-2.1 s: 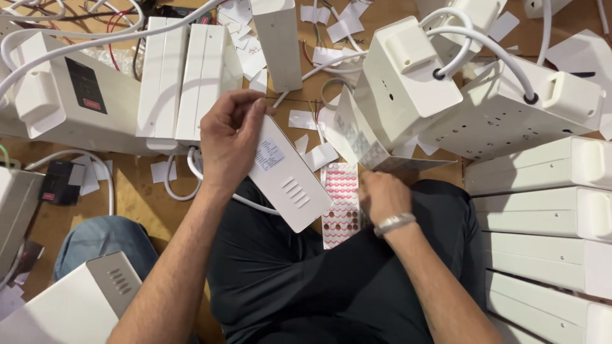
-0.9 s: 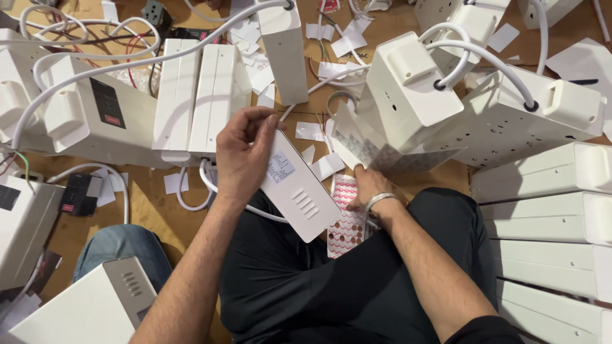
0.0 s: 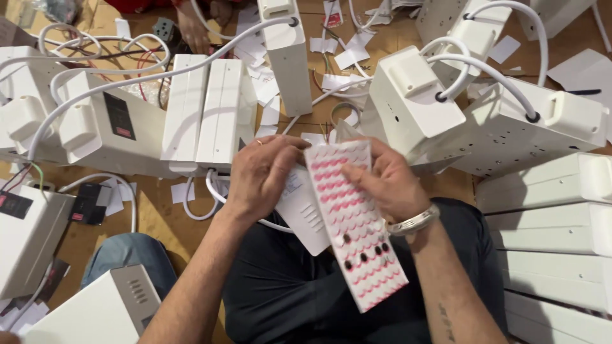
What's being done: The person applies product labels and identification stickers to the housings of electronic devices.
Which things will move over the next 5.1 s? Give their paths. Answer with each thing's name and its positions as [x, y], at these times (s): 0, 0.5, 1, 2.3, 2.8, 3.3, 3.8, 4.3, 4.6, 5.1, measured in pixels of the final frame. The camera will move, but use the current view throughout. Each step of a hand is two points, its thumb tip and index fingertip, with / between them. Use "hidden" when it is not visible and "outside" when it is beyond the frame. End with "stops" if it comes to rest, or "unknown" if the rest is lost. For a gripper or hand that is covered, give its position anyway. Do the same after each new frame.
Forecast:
white metal device housing with cable: [300, 208] [289, 212] [301, 233] [305, 231] [301, 198] [295, 187] [295, 186] [307, 189] [317, 183] [324, 166]
sheet of round pink stickers: [354, 222] [326, 205] [329, 214] [324, 205] [338, 183] [371, 211] stops
small round pink sticker: hidden hidden hidden [313, 168] [353, 158] [369, 161] [361, 160] [350, 170] [344, 175] [334, 184]
left hand: [293, 146]/[304, 144] [300, 153]/[297, 145] [305, 167]/[309, 147] [307, 159]/[308, 130] [304, 149]/[304, 126] [272, 119]/[286, 113] [246, 112]/[279, 106] [277, 116]/[295, 103] [327, 147]/[326, 128] [337, 95]/[327, 99]
right hand: [347, 168]/[341, 149] [332, 174]/[330, 156] [322, 178]/[328, 169] [323, 171]/[318, 161] [354, 160]/[355, 157] [371, 165]/[374, 159] [367, 169]/[367, 165] [319, 163]/[345, 128] [345, 143]/[369, 116] [335, 186]/[338, 181]

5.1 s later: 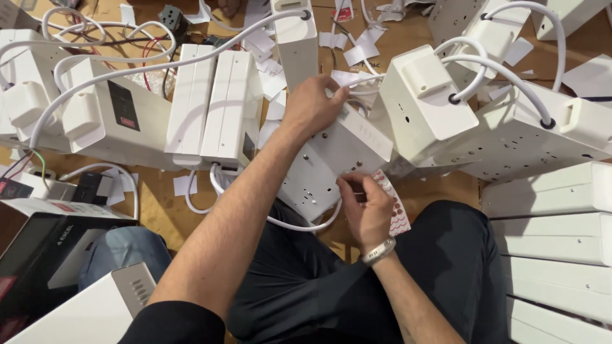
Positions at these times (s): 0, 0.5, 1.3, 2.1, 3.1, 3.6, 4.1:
white metal device housing with cable: [330, 161] [330, 158] [334, 164] [335, 164] [399, 149] [385, 218] [448, 254]
small round pink sticker: [339, 180] [339, 164] hidden hidden hidden hidden hidden
left hand: [346, 88]/[336, 92] [355, 90]/[341, 93] [353, 97]/[338, 97] [339, 96]/[326, 93] [348, 196]/[319, 85] [468, 268]/[459, 193] [307, 110]/[273, 65]
right hand: [340, 182]/[344, 177] [342, 163]/[352, 151] [343, 164]/[369, 152] [360, 175]/[380, 169] [393, 255]/[417, 221] unknown

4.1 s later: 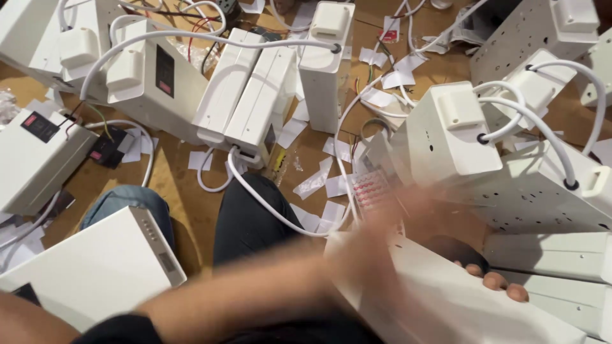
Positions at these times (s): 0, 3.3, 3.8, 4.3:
white metal device housing with cable: [449, 296] [393, 204] [363, 69] outside
left hand: [358, 124]/[338, 77] [322, 158]/[366, 147] [331, 145]/[380, 141] [341, 206]/[336, 204]

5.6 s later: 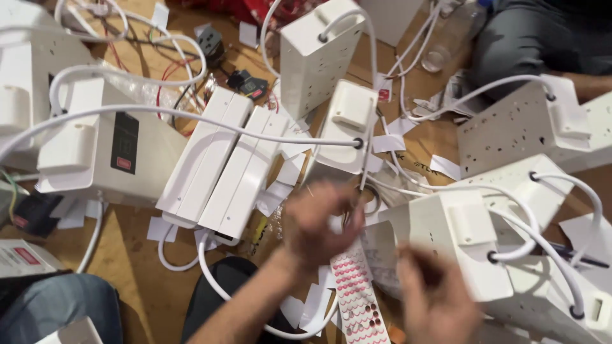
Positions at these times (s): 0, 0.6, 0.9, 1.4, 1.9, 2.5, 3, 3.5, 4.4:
white metal device housing with cable: [342, 134] [396, 226] [430, 269] outside outside outside outside outside outside
left hand: [361, 201]/[355, 202] [429, 218]/[398, 159] [474, 334]/[450, 271] outside outside/[349, 334] outside/[357, 322] outside outside outside
right hand: [405, 264]/[417, 249] outside [424, 284]/[385, 276] [445, 338]/[389, 308] outside outside outside outside unknown

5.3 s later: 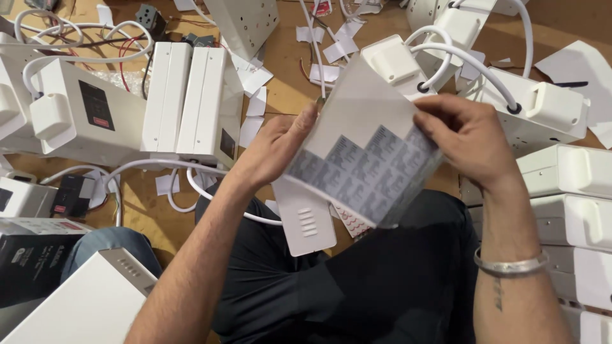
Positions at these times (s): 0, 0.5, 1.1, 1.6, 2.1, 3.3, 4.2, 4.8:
white metal device housing with cable: [304, 210] [299, 204] [303, 202] [300, 199] [301, 200] [298, 197] stops
sheet of grey printed labels: [363, 145] [363, 121] [375, 102] [373, 91] [381, 92] [365, 92] [364, 98] [364, 112]
grey printed label: hidden hidden hidden hidden hidden [298, 132] [293, 145] [344, 124]
left hand: [310, 112]/[315, 145] [324, 127]/[323, 133] [319, 114]/[321, 117] [312, 117]/[304, 102] [311, 121]/[301, 101] [292, 104]/[295, 99] [283, 104]/[293, 107] [289, 109]/[294, 115]
right hand: [417, 118]/[407, 107] [393, 93]/[394, 87] [319, 152]/[335, 129] [369, 139]/[358, 136] [313, 141]/[327, 117] [305, 128]/[314, 119] [309, 142]/[315, 139] [359, 133]/[364, 133]

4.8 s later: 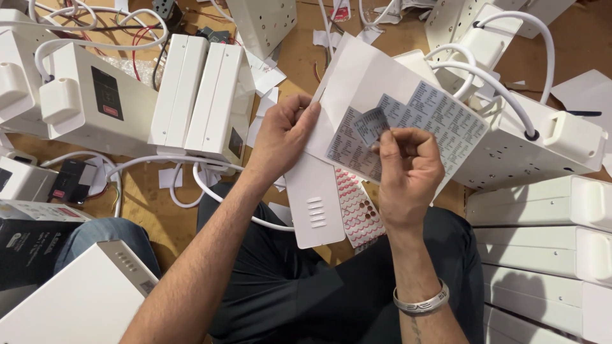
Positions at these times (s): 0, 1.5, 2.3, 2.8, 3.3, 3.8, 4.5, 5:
white metal device housing with cable: [314, 196] [313, 185] [325, 171] [304, 175] [314, 159] [266, 181] [304, 158] [306, 151]
sheet of grey printed labels: [394, 117] [405, 180] stops
grey printed label: [371, 126] [380, 132] [366, 111] [341, 133] [357, 115] [285, 144] [340, 118] [349, 107]
left hand: [316, 106]/[319, 113] [289, 104]/[322, 119] [320, 106]/[325, 103] [283, 119]/[291, 116] [165, 90]/[203, 76] [272, 143]/[271, 129] [299, 112]/[298, 106] [212, 135]/[235, 141]
right hand: [386, 136]/[390, 137] [385, 138]/[404, 115] [305, 183]/[374, 115] [286, 202]/[353, 141] [300, 176]/[372, 120] [250, 210]/[303, 156] [287, 189]/[353, 127] [294, 177]/[365, 113]

